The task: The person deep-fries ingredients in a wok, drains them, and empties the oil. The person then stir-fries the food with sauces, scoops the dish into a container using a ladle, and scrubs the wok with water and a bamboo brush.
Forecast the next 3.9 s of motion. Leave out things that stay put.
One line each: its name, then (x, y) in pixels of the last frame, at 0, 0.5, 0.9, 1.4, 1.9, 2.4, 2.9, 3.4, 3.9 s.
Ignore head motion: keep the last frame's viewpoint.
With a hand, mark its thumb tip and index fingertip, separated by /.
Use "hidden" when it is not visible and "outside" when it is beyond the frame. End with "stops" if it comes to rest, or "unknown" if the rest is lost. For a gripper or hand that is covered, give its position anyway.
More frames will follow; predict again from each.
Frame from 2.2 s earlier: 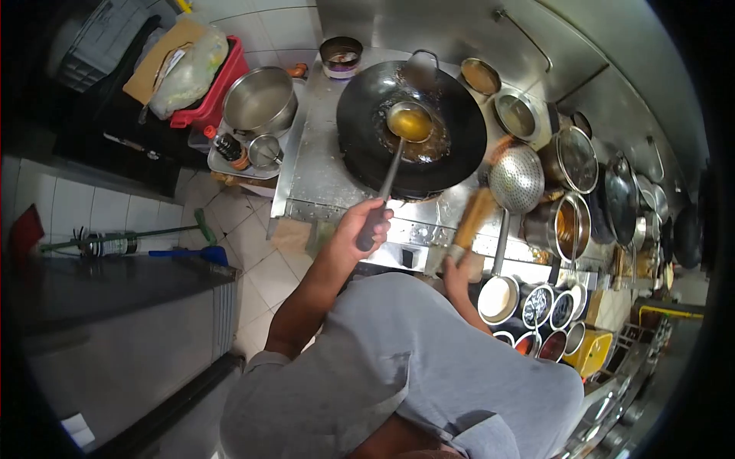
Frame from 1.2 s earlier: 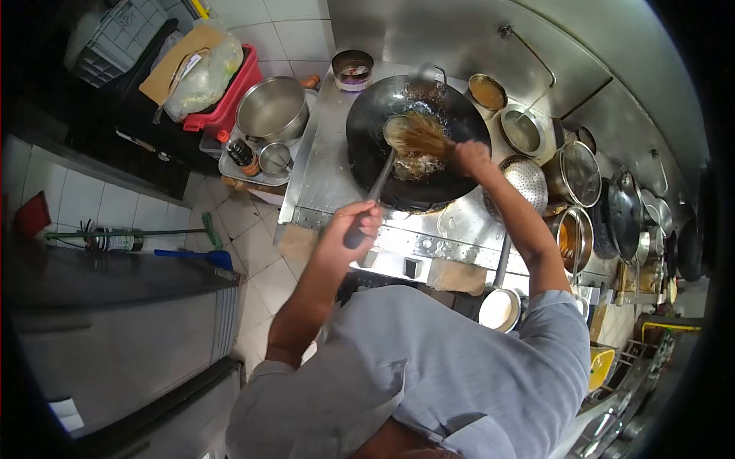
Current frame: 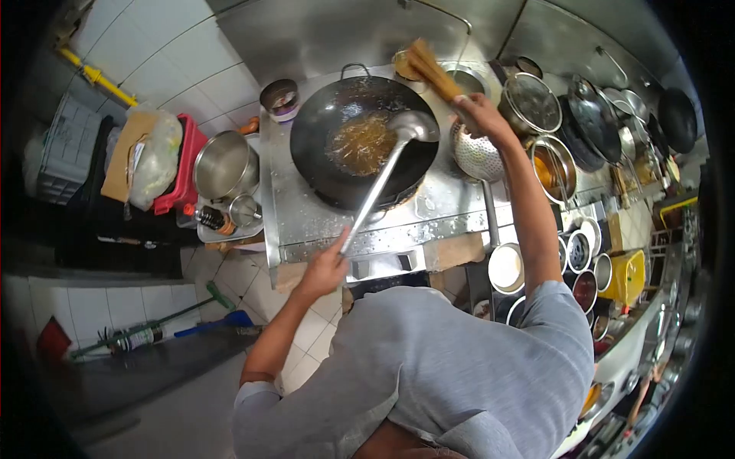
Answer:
long steel ladle: (381, 181) (465, 200) (461, 212) stops
bamboo wok brush: (438, 76) (442, 129) (368, 147) (358, 121) (393, 114) (399, 125) (404, 147) (331, 136) (388, 120)
left hand: (344, 261)/(345, 227) (441, 250)/(444, 226) (397, 200)/(389, 204) (394, 195)/(387, 206) (390, 195)/(382, 206) (388, 196)/(380, 206) (387, 197)/(378, 208) (386, 197)/(378, 206) (334, 270)/(307, 264)
right hand: (454, 102)/(461, 104) (469, 167)/(475, 144) (380, 152)/(387, 145) (367, 136)/(374, 134) (399, 126)/(403, 123) (412, 133)/(414, 126) (421, 152)/(427, 144) (342, 144)/(352, 143) (400, 133)/(405, 124)

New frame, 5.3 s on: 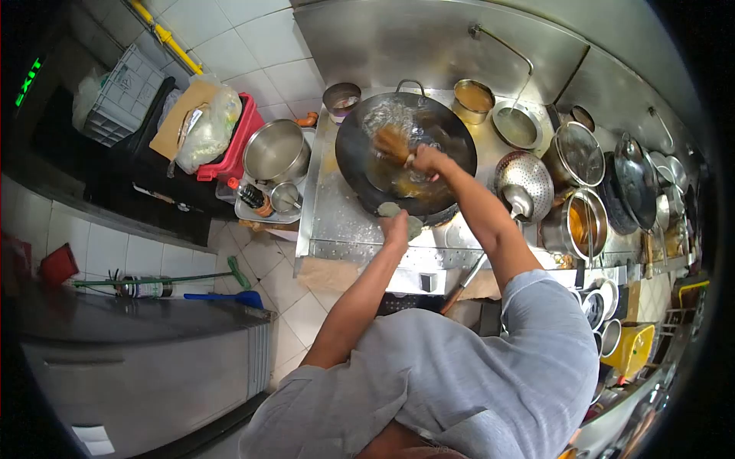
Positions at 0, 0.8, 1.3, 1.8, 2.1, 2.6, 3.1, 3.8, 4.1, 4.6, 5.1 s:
black wok: (405, 155) (408, 159) (440, 150) (417, 159) (404, 173) (414, 158) stops
long steel ladle: (485, 255) (485, 255) (485, 255) (485, 255) (485, 255) (514, 239) (534, 149) (535, 144) (526, 147) (529, 154) (462, 222)
bamboo wok brush: (399, 148) (472, 209) (444, 161) (491, 210) (464, 247) (469, 253) stops
gray-green cloth: (400, 218) (363, 203) (405, 202) (364, 201) (352, 219) (393, 218) (382, 227) (349, 269) stops
left hand: (398, 212)/(395, 210) (372, 207)/(353, 198) (410, 210)/(382, 188) (371, 205)/(345, 193) (361, 216)/(343, 213) (397, 212)/(378, 215) (380, 219)/(364, 223) (346, 265)/(326, 264) (327, 280)/(312, 279) (321, 275)/(312, 268) (393, 234)/(391, 221)
right hand: (414, 165)/(418, 163) (476, 236)/(484, 224) (438, 199)/(458, 179) (481, 247)/(499, 222) (463, 273)/(478, 267) (481, 291)/(483, 298) (532, 163)/(533, 166) (537, 175)/(539, 178) (534, 156)/(537, 159) (552, 185)/(545, 183) (469, 288)/(466, 283)

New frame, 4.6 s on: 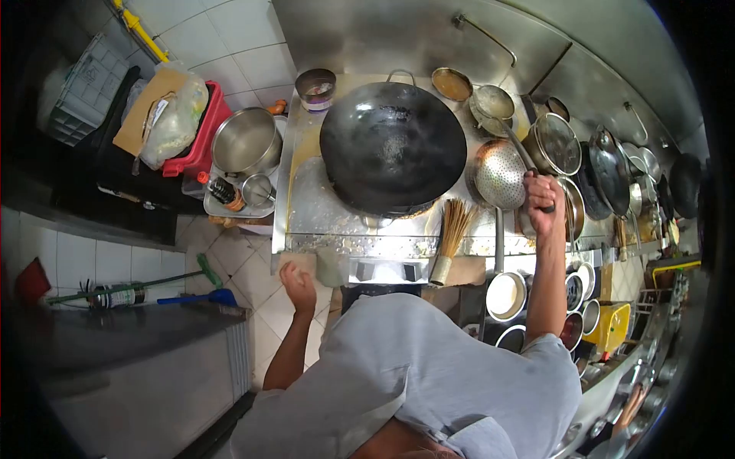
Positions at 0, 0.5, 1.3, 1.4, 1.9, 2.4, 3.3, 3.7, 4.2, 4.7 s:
black wok: (393, 148) (393, 148) (396, 146) (396, 146) (396, 147) (397, 147) (399, 145) (401, 145) (412, 144) (433, 147)
long steel ladle: (516, 145) (452, 213) (474, 235) stops
left hand: (303, 272)/(293, 265) (381, 227)/(379, 213) (400, 216)/(397, 209) (399, 216)/(397, 209) (399, 216)/(395, 207) (399, 216)/(394, 206) (398, 216)/(394, 206) (400, 217)/(395, 206) (408, 215)/(411, 207) (425, 198)/(423, 193)
right hand: (542, 177)/(536, 175) (466, 279)/(463, 274) (452, 288)/(445, 289) (450, 285)/(441, 285) (451, 269)/(445, 267) (454, 265)/(446, 262) (451, 269)/(446, 267) (455, 272)/(448, 268) (457, 266)/(449, 261) (451, 269)/(446, 265)

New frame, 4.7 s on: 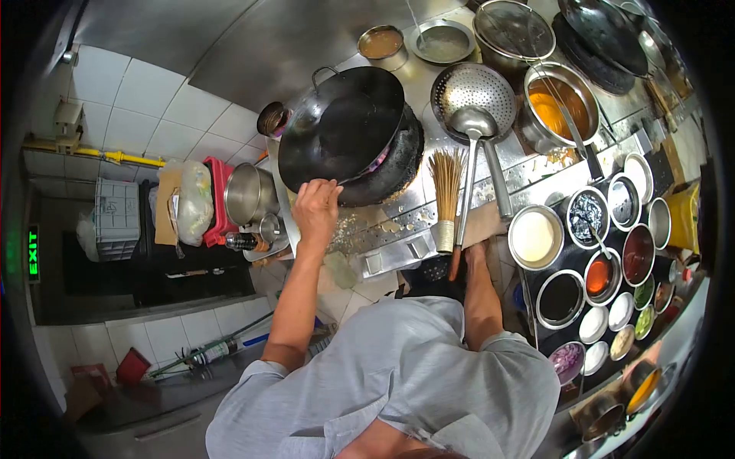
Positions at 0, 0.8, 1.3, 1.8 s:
black wok: (342, 130) (330, 138) (324, 147) (318, 149)
long steel ladle: (467, 184) (467, 184) (457, 182) (402, 20)
left hand: (339, 189)/(335, 184) (328, 188)/(322, 184) (355, 208)/(350, 203) (343, 230)/(342, 224)
right hand: (478, 224)/(473, 221) (478, 221)/(470, 220) (458, 257)/(465, 258) (416, 66)/(424, 78)

